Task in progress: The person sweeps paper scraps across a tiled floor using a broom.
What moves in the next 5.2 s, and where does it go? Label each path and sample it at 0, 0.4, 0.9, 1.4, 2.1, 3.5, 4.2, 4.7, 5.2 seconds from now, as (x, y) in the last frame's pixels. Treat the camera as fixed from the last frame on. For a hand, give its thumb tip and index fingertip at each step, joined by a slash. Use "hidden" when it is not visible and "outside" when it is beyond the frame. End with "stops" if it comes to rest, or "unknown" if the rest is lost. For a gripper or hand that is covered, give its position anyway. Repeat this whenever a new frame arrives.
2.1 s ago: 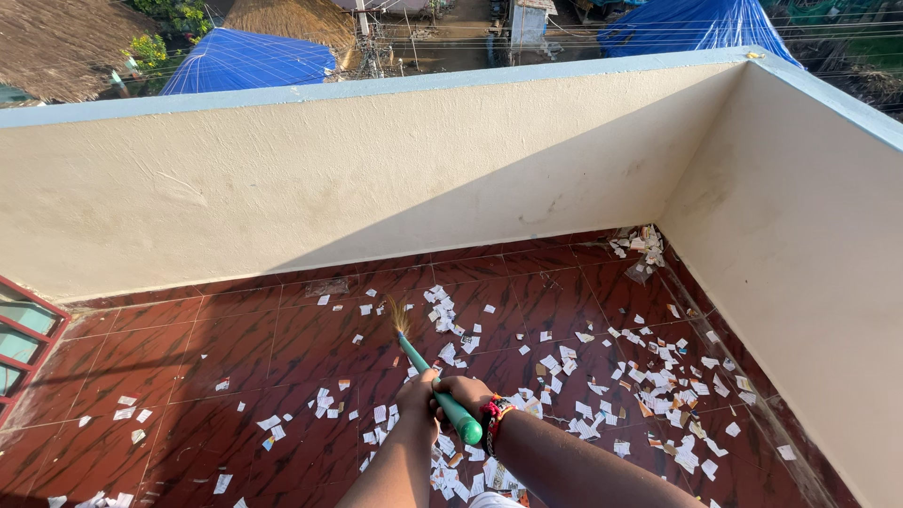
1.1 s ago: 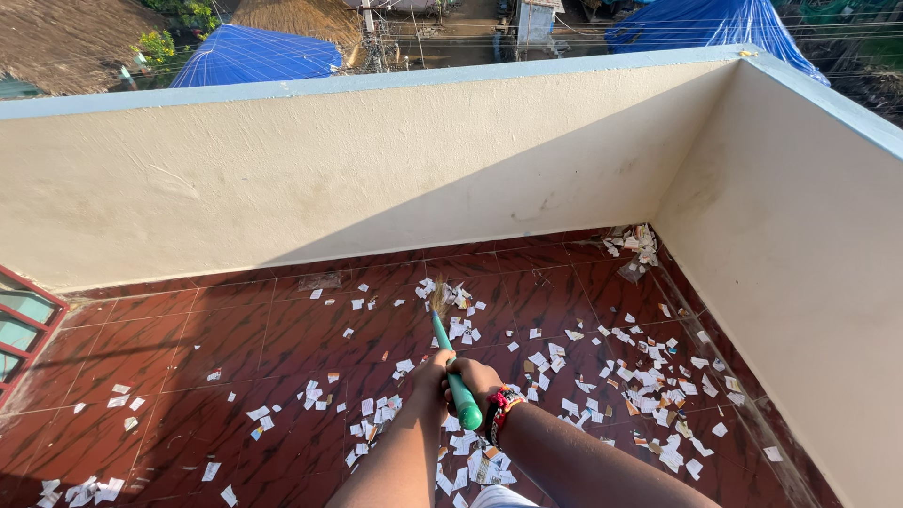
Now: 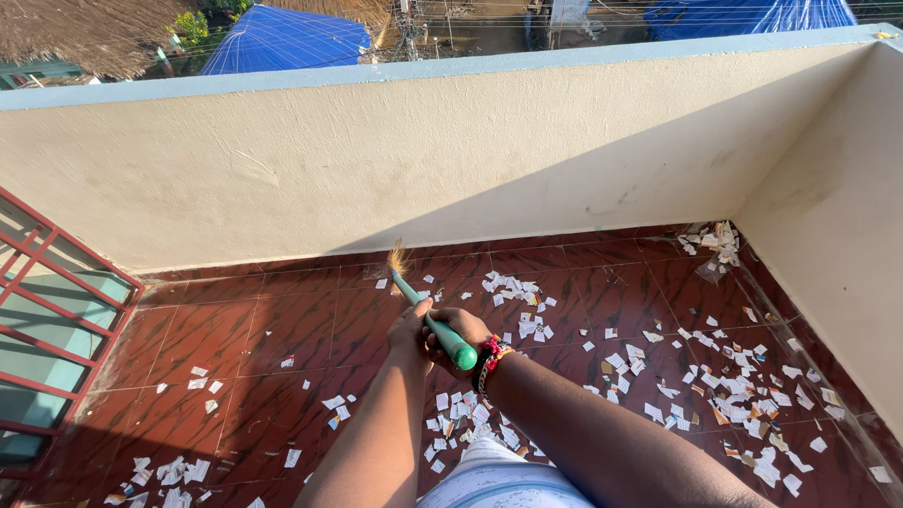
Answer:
grass broom with green handle: (412, 295) (365, 266) (367, 255) (345, 236) (323, 263) (419, 276) (457, 268) (438, 312) (461, 294)
pile of white paper scraps: (518, 295) (518, 295) (518, 295) (518, 295) (518, 295) (518, 295) (518, 295) (518, 295) (495, 265)
left hand: (427, 297)/(424, 307) (383, 268)/(388, 275) (364, 263)/(368, 269) (351, 247)/(362, 257) (338, 274)/(335, 282) (428, 290)/(421, 298) (457, 288)/(466, 297) (451, 325)/(447, 335) (461, 311)/(468, 319)
right hand: (433, 310)/(427, 320) (376, 283)/(373, 291) (356, 254)/(355, 264) (345, 245)/(343, 254) (330, 271)/(328, 276) (419, 291)/(418, 296) (452, 293)/(451, 299) (446, 332)/(443, 339) (450, 323)/(448, 329)

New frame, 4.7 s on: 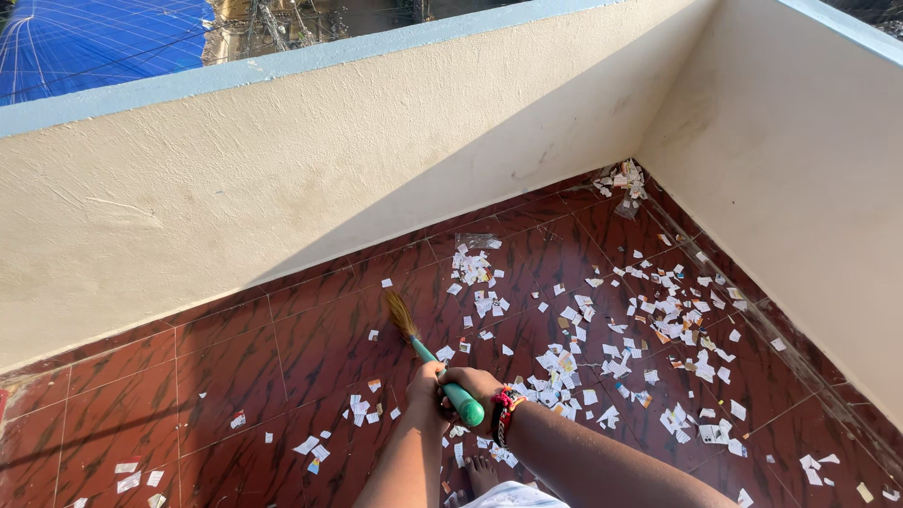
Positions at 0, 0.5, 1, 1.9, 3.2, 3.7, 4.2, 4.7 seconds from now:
grass broom with green handle: (425, 354) (446, 328) (429, 370) (488, 377) (529, 391) (566, 418) (574, 417) (571, 396)
left hand: (441, 362)/(441, 376) (448, 343)/(456, 348) (452, 366)/(458, 379) (507, 379)/(512, 382) (530, 380)/(541, 392) (565, 413)/(576, 410) (573, 406)/(578, 412) (581, 395)/(591, 400)
right hand: (444, 377)/(442, 385) (449, 369)/(448, 376) (466, 381)/(469, 390) (541, 394)/(542, 403) (578, 391)/(578, 403) (614, 423)/(619, 433) (610, 419)/(619, 427) (615, 407)/(619, 415)

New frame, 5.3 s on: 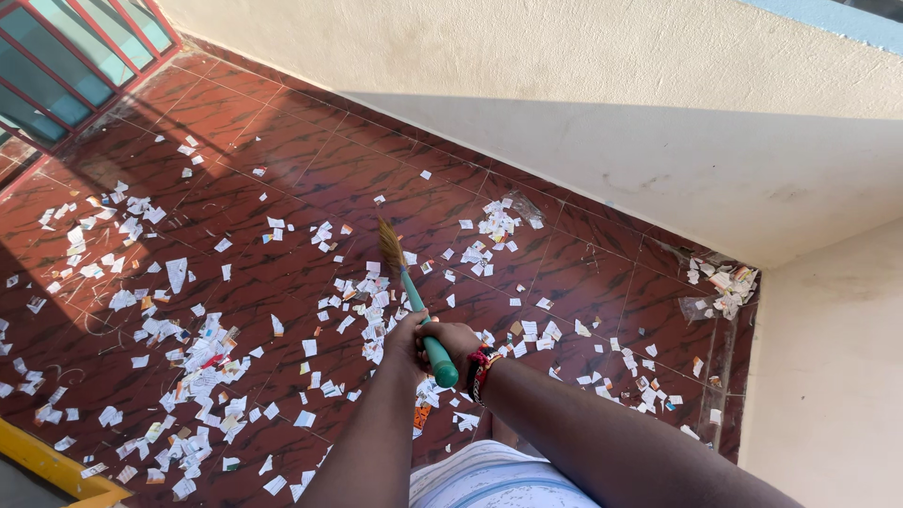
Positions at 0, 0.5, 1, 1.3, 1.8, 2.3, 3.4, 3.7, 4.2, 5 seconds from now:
grass broom with green handle: (412, 291) (404, 283) (435, 301) (439, 286) (415, 293) (484, 280) (491, 282) (490, 267) (423, 265) (345, 238)
pile of white paper scraps: (494, 230) (494, 230) (494, 230) (486, 241) (495, 239) (509, 236) (517, 230) (517, 233) (509, 231) (509, 231)
left hand: (422, 311)/(433, 322) (411, 306)/(421, 312) (436, 316)/(436, 331) (438, 299)/(448, 310) (426, 304)/(424, 317) (486, 298)/(489, 307) (499, 297)/(497, 307) (494, 286)/(498, 296) (433, 287)/(439, 296) (362, 265)/(375, 269)
right hand: (420, 329)/(420, 338) (413, 325)/(413, 334) (435, 332)/(435, 339) (432, 320)/(433, 328) (421, 316)/(420, 325) (483, 307)/(480, 317) (499, 304)/(496, 316) (493, 299)/(490, 311) (431, 301)/(426, 310) (356, 275)/(359, 296)

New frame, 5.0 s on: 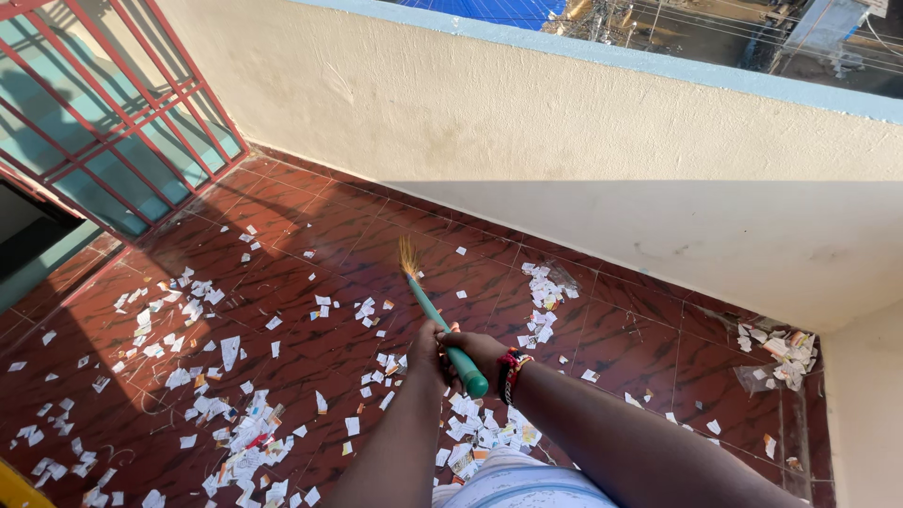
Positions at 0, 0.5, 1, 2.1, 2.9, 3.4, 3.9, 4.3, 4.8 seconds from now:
grass broom with green handle: (425, 302) (407, 283) (391, 272) (405, 291) (388, 287) (425, 279) (406, 285) (421, 268) (439, 283)
left hand: (440, 326)/(451, 329) (426, 296)/(424, 306) (406, 288)/(404, 296) (416, 312)/(414, 318) (411, 310)/(412, 315) (423, 304)/(426, 304) (420, 305)/(420, 310) (430, 295)/(433, 298) (438, 303)/(437, 310)
right hand: (440, 335)/(443, 355) (426, 307)/(430, 324) (403, 288)/(400, 299) (413, 309)/(409, 321) (409, 306)/(404, 317) (414, 302)/(409, 316) (414, 300)/(410, 312) (422, 301)/(418, 313) (431, 307)/(425, 318)

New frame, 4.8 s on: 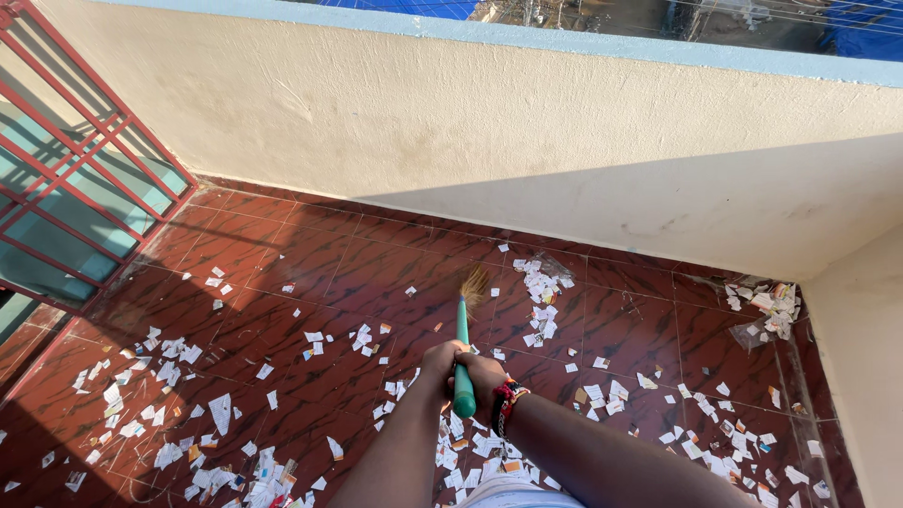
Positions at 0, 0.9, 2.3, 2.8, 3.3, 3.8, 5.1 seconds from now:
grass broom with green handle: (463, 323) (503, 303) (550, 290) (532, 288) (583, 280) (601, 282) (621, 324)
pile of white paper scraps: (542, 292) (542, 292) (590, 279) (564, 283) stops
left hand: (465, 346)/(465, 353) (502, 335)/(505, 341) (547, 317)/(549, 323) (542, 310)/(541, 315) (596, 303)/(595, 308) (610, 319)/(610, 321) (631, 345)/(641, 354)
right hand: (460, 353)/(455, 366) (497, 339)/(491, 349) (540, 323)/(531, 336) (540, 319)/(531, 335) (591, 309)/(586, 321) (607, 328)/(599, 346) (637, 358)/(631, 371)

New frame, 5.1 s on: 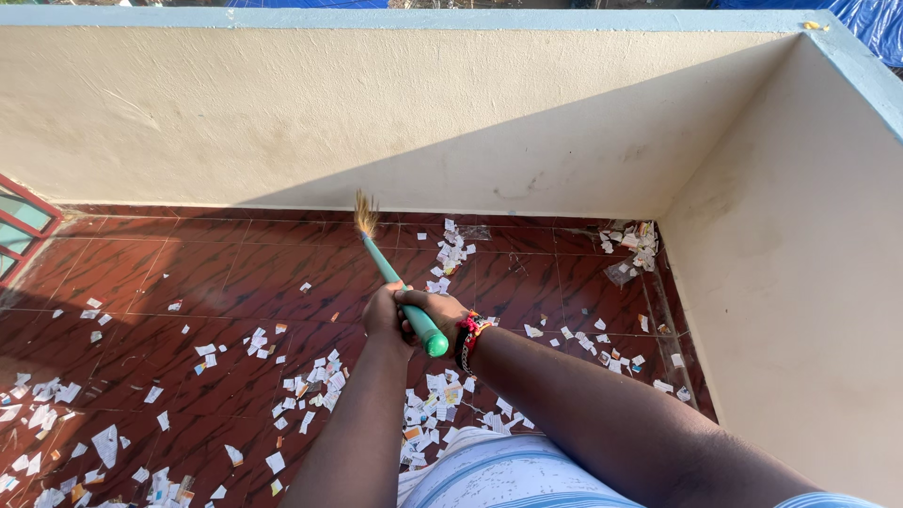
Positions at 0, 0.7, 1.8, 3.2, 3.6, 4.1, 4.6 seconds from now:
grass broom with green handle: (385, 268) (418, 281) (451, 283) (455, 265) (426, 261) (447, 241) (494, 228)
pile of white paper scraps: (450, 254) (450, 254) (450, 254) (484, 246) (475, 236) (475, 236) (488, 223)
left hand: (397, 285)/(406, 291) (440, 295)/(445, 303) (477, 298)/(483, 307) (466, 285)/(466, 294) (443, 281)/(448, 288) (459, 257)/(457, 262) (491, 249)/(496, 256)
right hand: (400, 294)/(402, 307) (448, 301)/(451, 318) (489, 302)/(484, 314) (467, 290)/(464, 307) (444, 292)/(442, 306) (460, 263)/(459, 280) (488, 255)/(486, 265)

